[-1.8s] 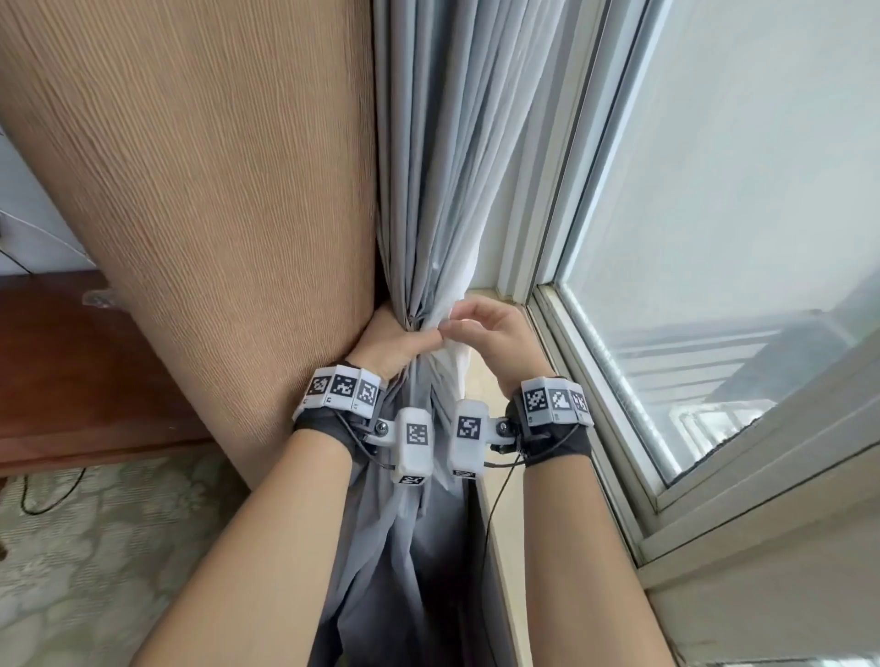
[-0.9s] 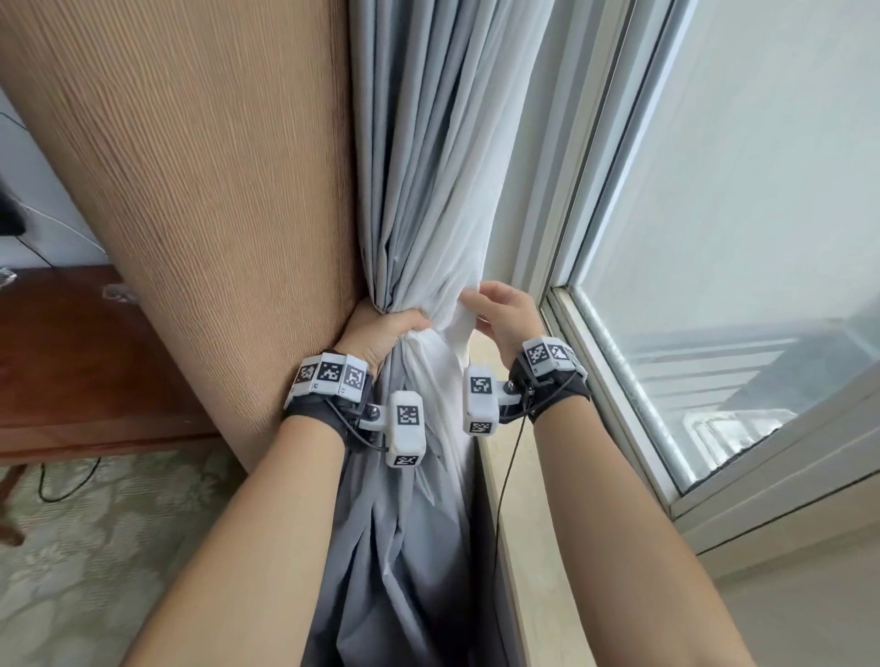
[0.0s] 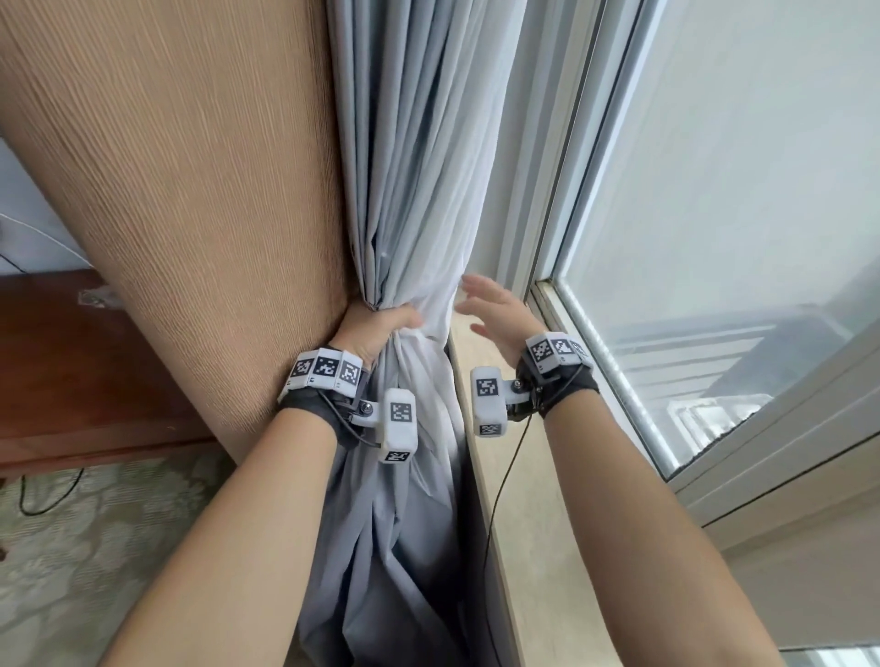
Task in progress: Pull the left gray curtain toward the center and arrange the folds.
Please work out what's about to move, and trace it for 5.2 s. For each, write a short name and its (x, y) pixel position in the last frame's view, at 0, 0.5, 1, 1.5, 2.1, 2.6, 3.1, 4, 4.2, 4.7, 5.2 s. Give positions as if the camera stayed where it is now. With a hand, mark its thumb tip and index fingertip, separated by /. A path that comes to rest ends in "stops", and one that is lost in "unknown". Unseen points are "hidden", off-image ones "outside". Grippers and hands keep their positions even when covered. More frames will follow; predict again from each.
gray curtain: (410, 282) (407, 276) (421, 282) (405, 283) (431, 281) (406, 278) (408, 274) (405, 281) (403, 275) (421, 277) (404, 277)
left hand: (426, 320)/(422, 297) (425, 303)/(416, 283) (463, 313)/(444, 289) (426, 331)/(433, 308) (468, 327)/(457, 298) (423, 324)/(419, 301) (419, 299)/(402, 281) (423, 321)/(431, 294) (418, 303)/(415, 287) (462, 307)/(442, 282) (423, 320)/(426, 296)
right hand: (455, 309)/(454, 281) (452, 302)/(458, 300) (435, 300)/(429, 326) (426, 302)/(426, 283) (449, 304)/(452, 329) (448, 309)/(443, 274) (453, 298)/(463, 307) (424, 293)/(419, 267) (444, 277)/(442, 283) (440, 302)/(427, 314) (428, 294)/(426, 274)

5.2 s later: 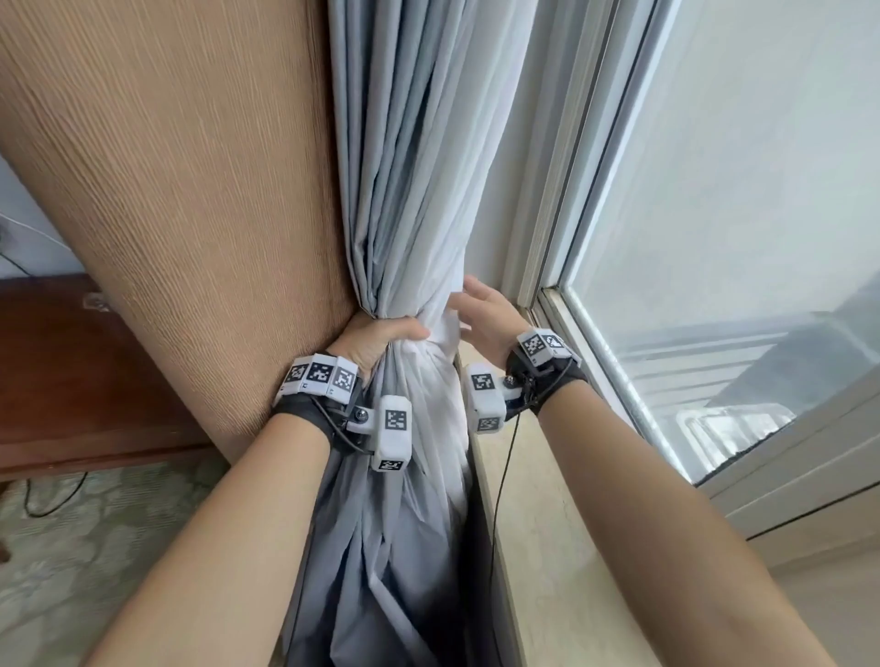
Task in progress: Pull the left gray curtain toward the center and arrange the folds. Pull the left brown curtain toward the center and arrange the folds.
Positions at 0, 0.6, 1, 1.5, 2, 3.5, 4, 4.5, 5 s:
gray curtain: (410, 289) (434, 290) (428, 291) (436, 306) (407, 428) (370, 543) (391, 597) (398, 584) (315, 584)
brown curtain: (209, 209) (209, 209) (209, 209) (209, 209) (121, 320) (178, 390) (235, 382) (257, 363) (201, 313)
left hand: (430, 334)/(432, 308) (478, 325)/(460, 294) (442, 327)/(429, 291) (349, 349)/(361, 343) (271, 363)/(210, 299) (302, 391)/(378, 429) (261, 423)/(210, 403) (329, 396)/(308, 445) (309, 376)/(346, 399)
right hand: (435, 306)/(432, 284) (449, 309)/(431, 308) (413, 329)/(427, 283) (405, 343)/(408, 330) (354, 400)/(388, 358) (327, 468)/(373, 387) (402, 455)/(410, 432) (399, 439)/(406, 394) (321, 407)/(363, 376)

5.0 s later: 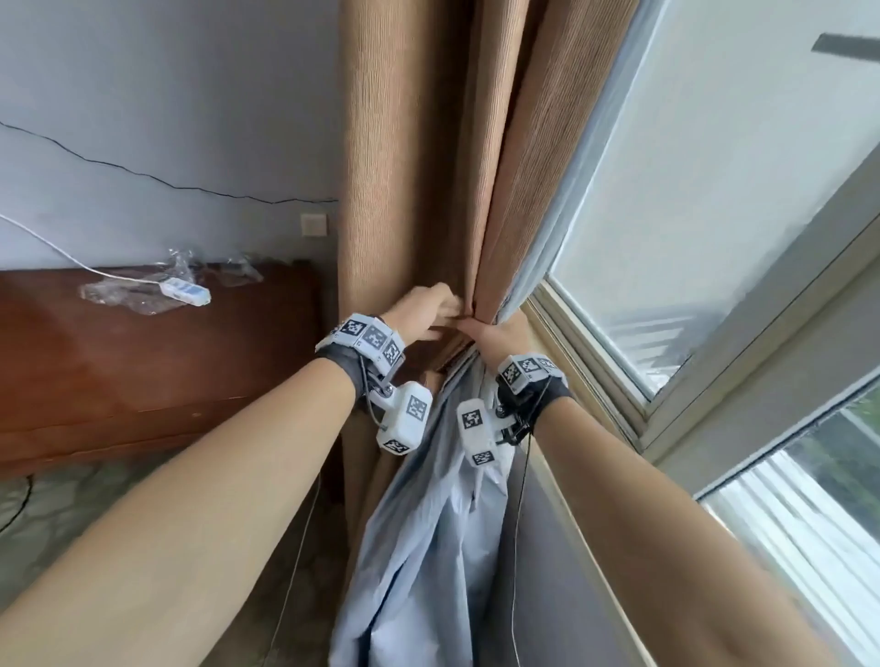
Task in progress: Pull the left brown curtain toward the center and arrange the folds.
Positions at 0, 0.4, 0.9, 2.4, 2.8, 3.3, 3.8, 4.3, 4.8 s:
gray curtain: (447, 447) (424, 453) (405, 439) (386, 412) (372, 403) (364, 400) (377, 404) (389, 413) (381, 401)
brown curtain: (443, 231) (438, 239) (425, 225) (431, 217) (424, 213) (412, 207) (428, 212) (430, 212) (425, 204)
left hand: (448, 296)/(470, 312) (369, 279)/(349, 273) (436, 282)/(430, 303) (442, 283)/(442, 271) (442, 270)/(428, 277) (430, 274)/(443, 290) (417, 246)/(417, 252) (441, 291)/(444, 283) (437, 252)/(446, 273)
right hand: (449, 321)/(466, 305) (463, 325)/(474, 307) (436, 326)/(439, 314) (469, 307)/(493, 294) (450, 303)/(477, 297) (442, 293)/(470, 289) (457, 299)/(473, 296) (458, 307)/(487, 285) (464, 295)/(489, 289)

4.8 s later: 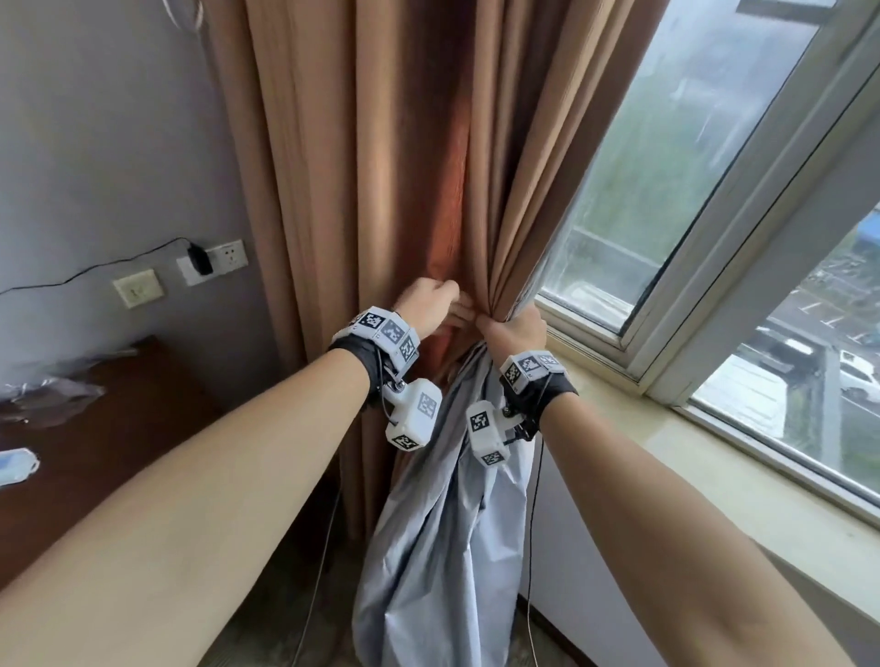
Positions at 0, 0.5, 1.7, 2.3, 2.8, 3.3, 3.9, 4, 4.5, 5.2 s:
gray curtain: (450, 470) (410, 467) (368, 472) (378, 475) (399, 455) (390, 435) (349, 431) (348, 428) (338, 423) (335, 434)
brown curtain: (410, 237) (384, 228) (358, 219) (366, 222) (382, 215) (383, 207) (362, 202) (364, 202) (357, 197) (352, 199)
left hand: (458, 289)/(475, 308) (406, 279)/(396, 297) (328, 242)/(321, 259) (422, 279)/(424, 306) (357, 255)/(344, 251) (379, 250)/(378, 258) (404, 274)/(393, 288) (403, 272)/(401, 284) (321, 225)/(278, 198) (357, 252)/(365, 241)
right hand: (482, 320)/(497, 302) (460, 322)/(471, 307) (428, 325)/(447, 315) (404, 336)/(436, 306) (452, 308)/(474, 300) (443, 295)/(463, 288) (395, 295)/(422, 282) (410, 289)/(438, 283) (409, 293)/(438, 293) (396, 301)/(423, 294)

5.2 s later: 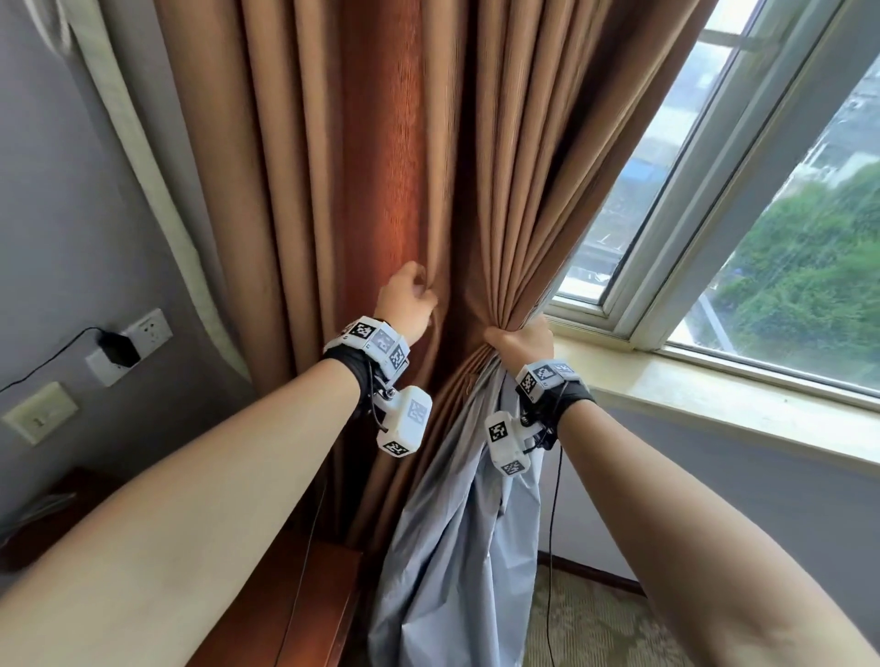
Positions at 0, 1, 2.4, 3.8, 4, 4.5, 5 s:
gray curtain: (470, 484) (447, 474) (429, 466) (424, 468) (426, 464) (420, 460) (415, 461)
brown curtain: (406, 241) (391, 240) (381, 235) (386, 233) (387, 232) (396, 229) (438, 213)
left hand: (433, 295)/(433, 281) (342, 281)/(291, 272) (326, 272)/(294, 273) (391, 275)/(408, 284) (314, 279)/(272, 284) (306, 264)/(310, 271) (426, 252)/(423, 267)
right hand: (486, 333)/(496, 318) (459, 320)/(478, 305) (439, 305)/(464, 293) (435, 310)/(448, 304) (438, 308)/(451, 303) (430, 310)/(438, 302) (418, 319)/(417, 308)

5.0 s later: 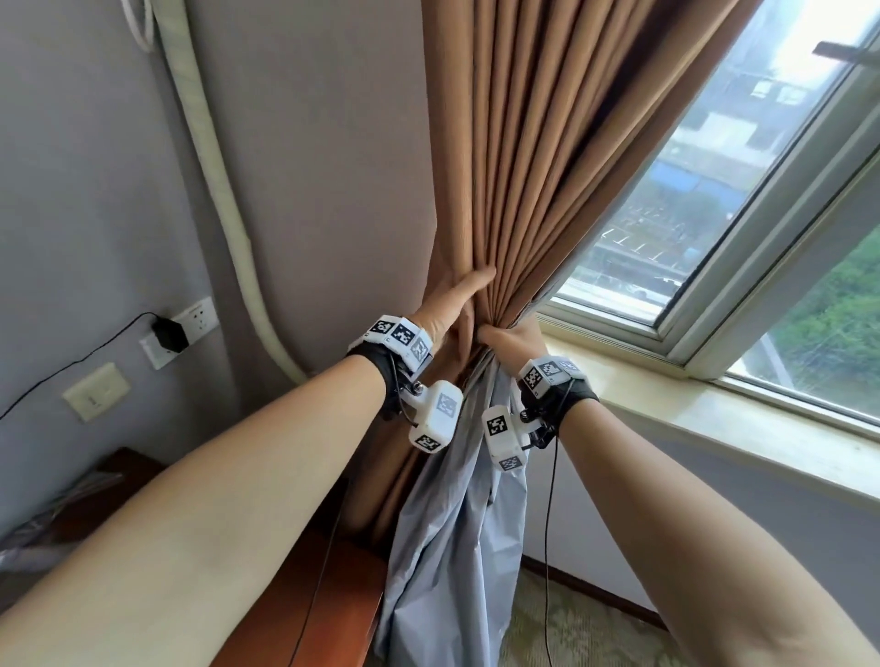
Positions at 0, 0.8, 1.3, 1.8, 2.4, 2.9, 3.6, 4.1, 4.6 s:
gray curtain: (465, 484) (472, 485) (487, 479) (473, 488) (487, 506) (506, 512) stops
brown curtain: (512, 227) (521, 234) (517, 244) (494, 244) (518, 244) (521, 248) (518, 245) (517, 248) (521, 239)
left hand: (499, 269)/(488, 281) (443, 223)/(486, 262) (438, 297)/(400, 301) (445, 332)/(422, 308) (483, 331)/(482, 316) (512, 333)/(505, 316) (495, 388)/(492, 389) (473, 373)/(481, 376) (475, 404)/(466, 400)
right hand: (478, 336)/(476, 323) (488, 333)/(490, 319) (481, 337)/(499, 310) (448, 354)/(447, 313) (485, 343)/(493, 313) (484, 365)/(479, 326) (489, 344)/(493, 317) stops

